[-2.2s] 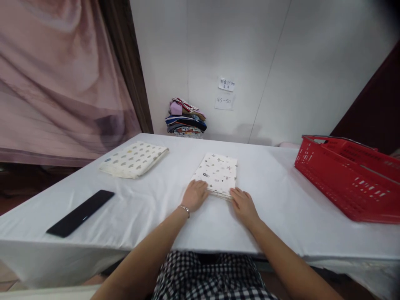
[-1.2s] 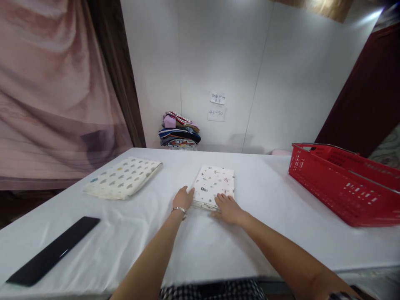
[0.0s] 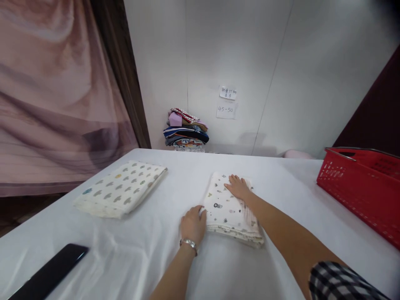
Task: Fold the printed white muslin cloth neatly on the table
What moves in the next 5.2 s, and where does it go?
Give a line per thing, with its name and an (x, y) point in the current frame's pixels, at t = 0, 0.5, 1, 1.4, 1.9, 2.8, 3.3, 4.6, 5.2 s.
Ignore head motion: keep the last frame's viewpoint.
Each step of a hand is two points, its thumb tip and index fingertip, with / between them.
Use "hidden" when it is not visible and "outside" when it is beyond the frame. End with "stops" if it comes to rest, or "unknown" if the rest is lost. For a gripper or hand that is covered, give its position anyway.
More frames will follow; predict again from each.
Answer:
folded white muslin cloth with small prints: (232, 206) (232, 205) (231, 204) (232, 205) (232, 210) (241, 217) (232, 210) stops
left hand: (204, 212)/(203, 208) (208, 212)/(203, 207) (207, 214)/(204, 207) (210, 215)/(204, 208) (206, 212)/(201, 203) (209, 207)/(201, 197) (203, 195)/(197, 186) (247, 235)/(246, 223) (248, 236)/(245, 223)
right hand: (226, 185)/(229, 178) (245, 187)/(248, 180) (247, 189)/(250, 179) (243, 190)/(239, 176) unknown

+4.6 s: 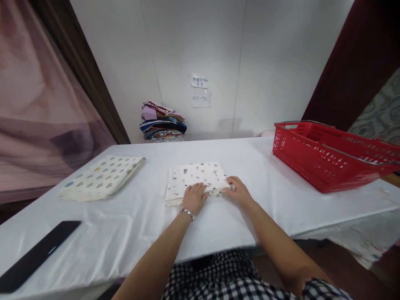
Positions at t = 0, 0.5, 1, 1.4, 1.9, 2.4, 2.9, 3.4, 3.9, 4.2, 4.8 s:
left hand: (207, 194)/(208, 187) (208, 194)/(208, 187) (193, 197)/(193, 189) (175, 198)/(176, 193) (176, 201)/(178, 195) (176, 201)/(180, 195) (181, 196)/(188, 191) (184, 196)/(187, 197) (183, 196)/(187, 193) (184, 197)/(187, 196) (187, 196)/(192, 196)
right hand: (226, 190)/(226, 180) (229, 189)/(224, 185) (230, 190)/(226, 188) (230, 191)/(227, 189) (227, 191)/(222, 187) (226, 191)/(221, 186) (223, 191)/(218, 188) (223, 191)/(219, 186) (223, 189)/(219, 185) (223, 190)/(218, 185) (220, 194)/(213, 192)

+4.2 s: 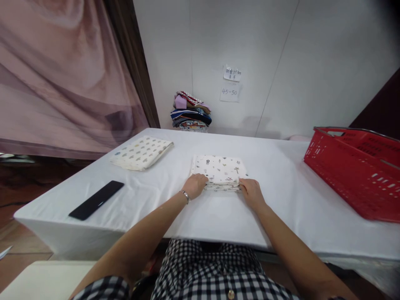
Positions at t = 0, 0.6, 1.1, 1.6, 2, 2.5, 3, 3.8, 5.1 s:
right hand: (243, 186)/(238, 180) (239, 189)/(233, 185) (234, 186)/(232, 185) (235, 184)/(232, 185) (236, 185)/(232, 186) (234, 187)/(231, 182) (235, 186)/(230, 183) (235, 186)/(230, 185) (236, 190)/(230, 184)

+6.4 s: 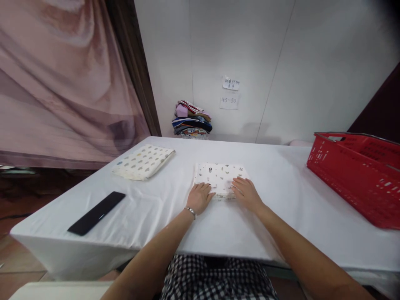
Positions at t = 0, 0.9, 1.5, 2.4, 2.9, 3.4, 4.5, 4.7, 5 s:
left hand: (213, 192)/(213, 188) (205, 188)/(205, 195) (206, 177)/(204, 172) unknown
right hand: (234, 189)/(230, 185) (232, 179)/(233, 173) (231, 179)/(232, 173) (231, 177)/(231, 171) (247, 189)/(244, 184) (249, 189)/(251, 182) (248, 192)/(247, 186) (250, 188)/(249, 183) (243, 177)/(245, 171)

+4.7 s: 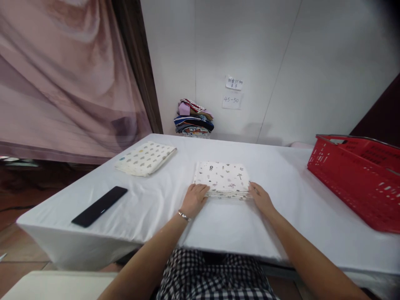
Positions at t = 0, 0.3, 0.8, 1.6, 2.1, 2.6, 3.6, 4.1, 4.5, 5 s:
folded white muslin cloth with small prints: (222, 178) (222, 179) (223, 181) (227, 183) (227, 183) (228, 182) stops
left hand: (205, 197)/(212, 188) (203, 197)/(211, 188) (202, 198)/(210, 188) (198, 178)/(205, 170) (200, 190)/(210, 180) (206, 189)/(206, 182) (198, 172)/(199, 172) (203, 168)/(198, 171) stops
right hand: (250, 187)/(249, 182) (243, 176)/(246, 170) (232, 170)/(233, 162) (247, 181)/(252, 183) (249, 183)/(252, 186) (218, 192)/(215, 183) (215, 196)/(211, 187) stops

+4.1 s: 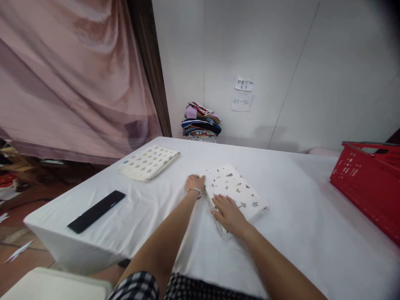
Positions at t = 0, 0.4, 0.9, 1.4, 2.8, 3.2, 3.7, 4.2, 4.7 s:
left hand: (204, 176)/(199, 179) (204, 176)/(199, 176) (201, 177)/(199, 179) (213, 179)/(210, 172) (220, 204)/(221, 198) (230, 232)/(233, 225) (216, 210)/(220, 210) (203, 192)/(202, 186) (203, 175)/(198, 172)
right hand: (214, 212)/(210, 200) (214, 212)/(211, 200) (214, 212)/(211, 200) (214, 212)/(210, 201) (247, 212)/(243, 205) (253, 205)/(251, 197) (261, 203)/(263, 196) (258, 200)/(261, 194) (256, 201)/(256, 195)

